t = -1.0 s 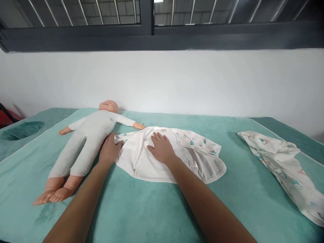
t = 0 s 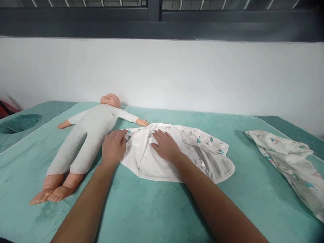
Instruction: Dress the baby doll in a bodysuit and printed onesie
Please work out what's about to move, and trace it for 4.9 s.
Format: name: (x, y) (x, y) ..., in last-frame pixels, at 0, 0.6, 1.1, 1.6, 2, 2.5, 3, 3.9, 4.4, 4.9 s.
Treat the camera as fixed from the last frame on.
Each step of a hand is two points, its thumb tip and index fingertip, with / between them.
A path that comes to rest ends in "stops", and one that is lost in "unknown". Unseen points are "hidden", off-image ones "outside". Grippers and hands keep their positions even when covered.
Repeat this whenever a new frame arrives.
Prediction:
left hand: (123, 137)/(126, 132) (126, 139)/(126, 142) (128, 140)/(128, 143) (129, 139)/(128, 143) (129, 140)/(128, 144) (128, 140)/(128, 144) (129, 139)/(129, 144) (125, 140)/(127, 138) (130, 141)/(129, 142) (130, 140)/(130, 143)
right hand: (152, 143)/(152, 134) (175, 144)/(174, 135) (223, 140)/(225, 141) (212, 135)/(209, 127) (218, 136)/(217, 134) (222, 133)/(224, 129) (224, 132)/(222, 124) (206, 134)/(206, 130) (190, 143)/(189, 138) (192, 140)/(193, 142)

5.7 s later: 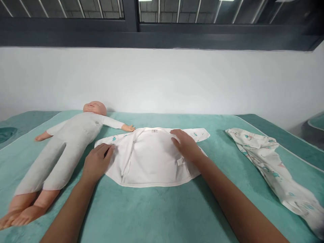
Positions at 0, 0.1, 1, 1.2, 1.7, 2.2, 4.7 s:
baby doll with white cloth body: (71, 134) (71, 134) (71, 134) (71, 134) (71, 134) (71, 134) (163, 139)
white printed long-sleeved baby top: (154, 157) (153, 157) (153, 157) (151, 159) (151, 159) (150, 159) (137, 156)
left hand: (113, 147)/(114, 151) (113, 147)/(114, 151) (115, 146)/(115, 140) (114, 148)/(115, 139) (114, 153)/(116, 142) (102, 151)/(107, 145) unknown
right hand: (174, 138)/(170, 133) (167, 145)/(165, 139) (135, 130)/(136, 125) (130, 135)/(132, 131) (137, 132)/(134, 128) (130, 138)/(132, 140) (151, 112)/(153, 112)

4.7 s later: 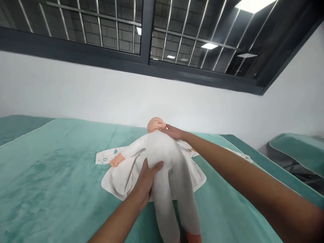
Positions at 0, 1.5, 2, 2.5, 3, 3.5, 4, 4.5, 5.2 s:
baby doll with white cloth body: (165, 154) (161, 155) (163, 158) (167, 156) (164, 154) (159, 158) (157, 157) (159, 161) (159, 167)
white printed long-sleeved baby top: (142, 170) (142, 171) (143, 172) (144, 174) (143, 170) (137, 165) (136, 163) (155, 164) (166, 165)
right hand: (158, 129)/(157, 128) (140, 145)/(144, 145) (141, 147)/(144, 146) (174, 134)/(175, 142) (166, 132)/(164, 140) (159, 135)/(157, 141) (161, 135)/(163, 144) (163, 137)/(163, 144) (194, 151)/(191, 151)

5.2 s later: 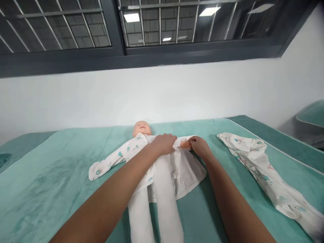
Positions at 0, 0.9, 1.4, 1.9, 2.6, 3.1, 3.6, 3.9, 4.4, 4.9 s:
baby doll with white cloth body: (152, 166) (143, 166) (147, 166) stops
white printed long-sleeved baby top: (162, 162) (171, 164) (159, 161) (147, 168) (149, 163) (135, 171) stops
white printed baby pants: (263, 169) (263, 169) (263, 169) (263, 169) (263, 169) (263, 169) (263, 169) (255, 160) (266, 179) outside
left hand: (174, 149)/(176, 143) (163, 145)/(167, 140) (156, 133)/(161, 132) (144, 135)/(142, 135) unknown
right hand: (192, 143)/(188, 143) (189, 131)/(188, 137) (163, 155)/(158, 149) (158, 161)/(156, 168) (171, 144)/(172, 151) (162, 157)/(169, 165) (226, 183)/(229, 172) (246, 160)/(262, 147) (228, 148)/(235, 150) unknown

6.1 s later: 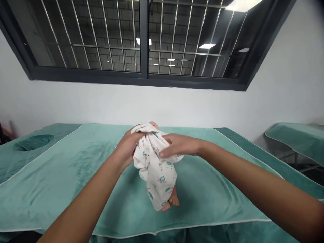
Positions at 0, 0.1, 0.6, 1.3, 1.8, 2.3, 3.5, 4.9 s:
white printed baby pants: (156, 162) (156, 167) (158, 176) (168, 208) (171, 192) (167, 181) (159, 176) (167, 187)
left hand: (152, 134)/(155, 132) (154, 137)/(157, 135) (157, 151)/(162, 148) (172, 186)/(176, 185) (174, 168)/(174, 164) (169, 154)/(168, 154) (157, 152)/(158, 153) (156, 170)/(156, 169)
right hand: (159, 149)/(154, 150) (160, 155)/(153, 152) (167, 163)/(157, 160) (178, 190)/(173, 185) (181, 171)/(178, 171) (174, 153)/(170, 154) (157, 155)/(155, 154) (157, 176)/(156, 175)

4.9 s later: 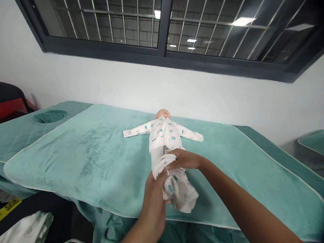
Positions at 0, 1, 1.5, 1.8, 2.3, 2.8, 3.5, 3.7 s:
white printed baby pants: (176, 184) (164, 196) (165, 182) (166, 182) (166, 174) (167, 176) (168, 179) (169, 180)
left hand: (166, 164)/(165, 161) (149, 182)/(150, 176) (152, 157)/(152, 155) (147, 169)/(150, 158) (147, 145)/(150, 140) (156, 137)/(156, 139) (155, 157)/(158, 155) (155, 161)/(155, 159)
right hand: (166, 169)/(164, 168) (160, 183)/(167, 176) (163, 166)/(163, 163) (163, 160)/(166, 163) (169, 151)/(169, 152) (175, 140)/(174, 139) (177, 162)/(178, 162) (177, 165)/(176, 161)

